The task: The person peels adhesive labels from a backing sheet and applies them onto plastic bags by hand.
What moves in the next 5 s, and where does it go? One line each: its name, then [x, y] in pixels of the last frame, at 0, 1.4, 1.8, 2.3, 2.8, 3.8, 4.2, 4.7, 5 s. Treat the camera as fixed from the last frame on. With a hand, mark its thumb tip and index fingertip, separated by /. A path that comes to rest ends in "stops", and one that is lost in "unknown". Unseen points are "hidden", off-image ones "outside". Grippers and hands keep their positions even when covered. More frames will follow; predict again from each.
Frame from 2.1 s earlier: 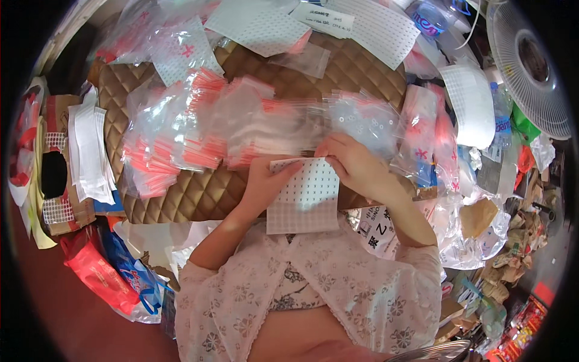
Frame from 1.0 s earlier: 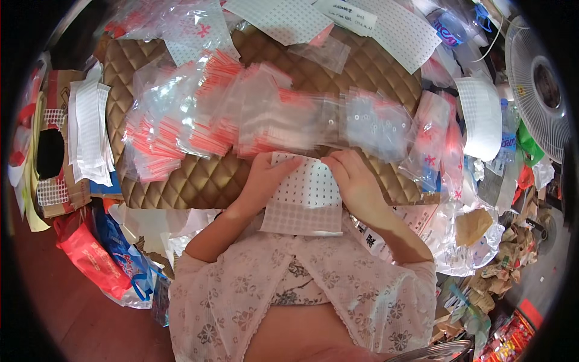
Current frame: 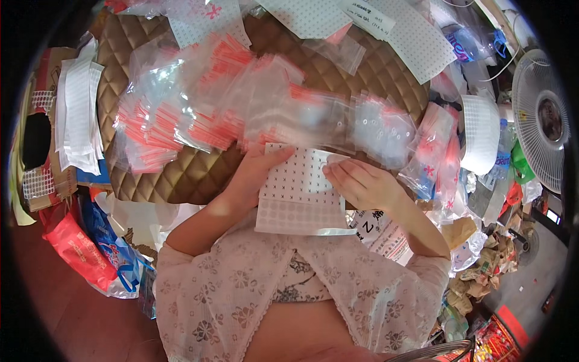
white sticker backing sheet: [302, 190] [322, 188] [323, 191] [325, 192] [309, 193] [330, 191] [331, 191] [332, 191] [326, 190]
small clear zip bag: [327, 122] [327, 123] [347, 124] [359, 127] [359, 127] hidden hidden hidden hidden
left hand: [290, 145]/[299, 144] [312, 163]/[319, 146] [318, 168]/[325, 153] [315, 163]/[323, 164] [307, 158]/[310, 168] [312, 169]/[322, 151] [315, 170]/[323, 154] [313, 168]/[322, 154] [310, 166]/[315, 163]
right hand: [343, 178]/[329, 170] [333, 113]/[335, 98] [335, 115]/[345, 105] [335, 165]/[329, 154] [329, 181]/[321, 157] [337, 119]/[337, 104] [340, 121]/[346, 105] [325, 122]/[330, 112] [331, 139]/[338, 129]

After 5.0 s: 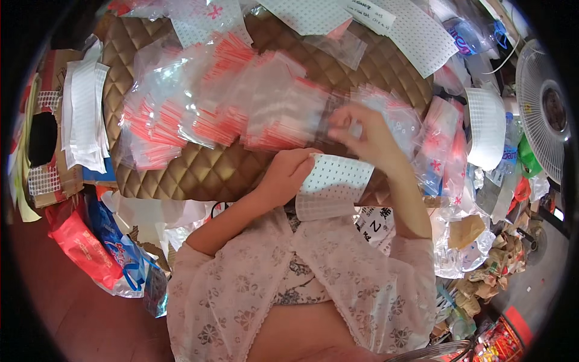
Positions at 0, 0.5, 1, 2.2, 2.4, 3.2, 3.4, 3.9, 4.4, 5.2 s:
white sticker backing sheet: [331, 186] [330, 189] [340, 183] [325, 188] [321, 187] [312, 191] [310, 193] [301, 188] [323, 182] [328, 184]
small clear zip bag: hidden hidden hidden hidden hidden hidden hidden hidden [329, 109] [344, 122]
left hand: [315, 161]/[320, 158] [313, 154]/[322, 167] [314, 158]/[318, 148] [326, 160]/[328, 155] [324, 157]/[329, 151] [315, 153]/[317, 148] [310, 150]/[314, 145] [292, 157]/[297, 150] [315, 158]/[323, 142] [317, 159]/[328, 142]
right hand: [336, 133]/[343, 123] [328, 168]/[328, 162] [341, 102]/[347, 91] [354, 169]/[355, 164] [358, 164]/[357, 155] [345, 170]/[341, 156] [344, 173]/[337, 155] [346, 175]/[339, 170] [339, 106]/[339, 93] [339, 111]/[339, 99]

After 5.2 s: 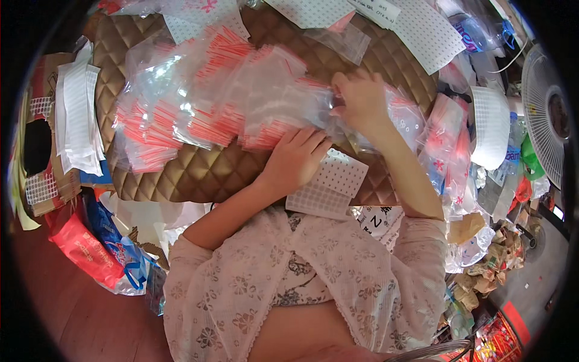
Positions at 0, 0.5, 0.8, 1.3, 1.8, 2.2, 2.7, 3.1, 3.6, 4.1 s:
white sticker backing sheet: [327, 184] [328, 180] [330, 185] [313, 188] [326, 177] [332, 178] [337, 179] [333, 177] [339, 178] [335, 183]
small clear zip bag: hidden hidden hidden hidden hidden hidden hidden [321, 107] [335, 107] [342, 107]
left hand: [317, 157]/[327, 141] [315, 156]/[318, 144] [319, 151]/[324, 155] [312, 152]/[316, 164] [309, 150]/[311, 137] [315, 156]/[319, 138] [317, 157]/[324, 140] [315, 155]/[318, 139] [319, 151]/[327, 134] [320, 155]/[327, 152]
right hand: [339, 108]/[338, 95] [341, 127]/[339, 111] [339, 154]/[333, 144] [334, 177]/[326, 154] [330, 119]/[326, 104] [337, 103]/[336, 87] [323, 110]/[325, 95] [338, 115]/[343, 91] [326, 109]/[336, 99] [342, 159]/[340, 145]

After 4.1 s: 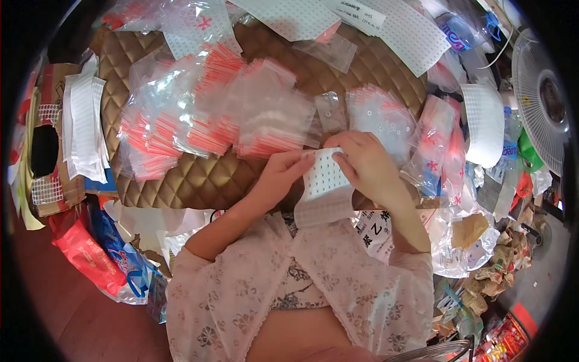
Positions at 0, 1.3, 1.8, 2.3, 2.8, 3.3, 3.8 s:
white sticker backing sheet: [325, 186] [335, 177] [335, 177] [335, 177] [343, 179] [326, 176] [342, 199]
small clear zip bag: [331, 114] hidden [335, 90] [339, 84] stops
left hand: [312, 161]/[320, 158] [310, 167]/[318, 151] [313, 165]/[318, 148] [314, 152]/[314, 143] [311, 168]/[313, 158] [297, 152]/[300, 144] [323, 159]/[323, 152]
right hand: [334, 164]/[330, 150] [324, 117]/[324, 107] [327, 117]/[327, 117] [333, 120]/[339, 110] [327, 119]/[330, 105] [343, 146]/[343, 131] [354, 171]/[355, 173]

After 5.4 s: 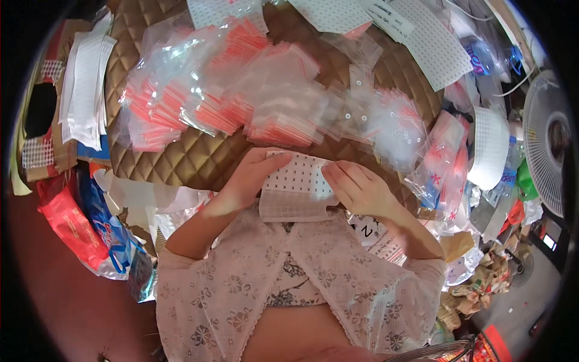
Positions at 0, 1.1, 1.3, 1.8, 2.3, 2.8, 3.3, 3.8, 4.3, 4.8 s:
white sticker backing sheet: [297, 186] [313, 181] [313, 182] [315, 186] [311, 185] [307, 186] [326, 186] [334, 187] [321, 180] [322, 185]
left hand: [287, 156]/[301, 161] [310, 158]/[316, 138] [309, 156]/[317, 141] [308, 165]/[317, 147] [314, 153]/[321, 155] [305, 149]/[318, 158] [317, 163]/[328, 148] [323, 164]/[333, 147] [309, 165]/[316, 144] [306, 165]/[313, 148]
right hand: [341, 185]/[327, 168] [338, 109]/[339, 93] [339, 112]/[343, 97] [322, 116]/[322, 101] [334, 156]/[329, 145] [329, 177]/[319, 152] [338, 124]/[345, 101] [330, 112]/[329, 95] [335, 102]/[332, 88] [321, 110]/[324, 106]

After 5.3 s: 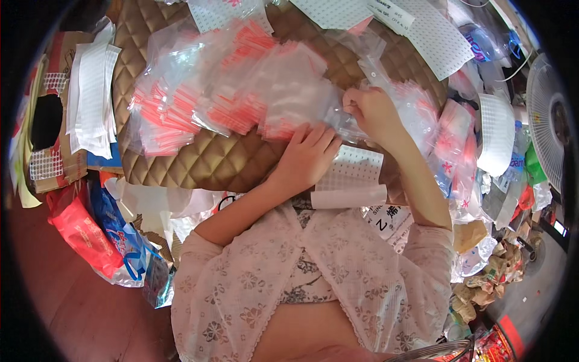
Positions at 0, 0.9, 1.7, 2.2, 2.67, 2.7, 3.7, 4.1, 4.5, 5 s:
white sticker backing sheet: [349, 177] [343, 180] [332, 183] [335, 180] [347, 180] [348, 181] [338, 187] [334, 185] [328, 187] [318, 189]
left hand: [328, 157]/[337, 140] [323, 160]/[327, 152] [323, 155]/[323, 164] [319, 161]/[324, 154] [324, 160]/[333, 144] [324, 160]/[334, 144] [333, 158]/[338, 147] [337, 156]/[340, 149] [332, 157]/[335, 152] [320, 154]/[324, 151]
right hand: [354, 110]/[351, 107] [354, 114]/[355, 107] [333, 156]/[334, 146] [339, 126]/[339, 119] [336, 113]/[340, 102] [335, 113]/[339, 102] [367, 164]/[368, 160] [367, 162]/[366, 150] [360, 163]/[361, 155] [353, 173]/[346, 154]

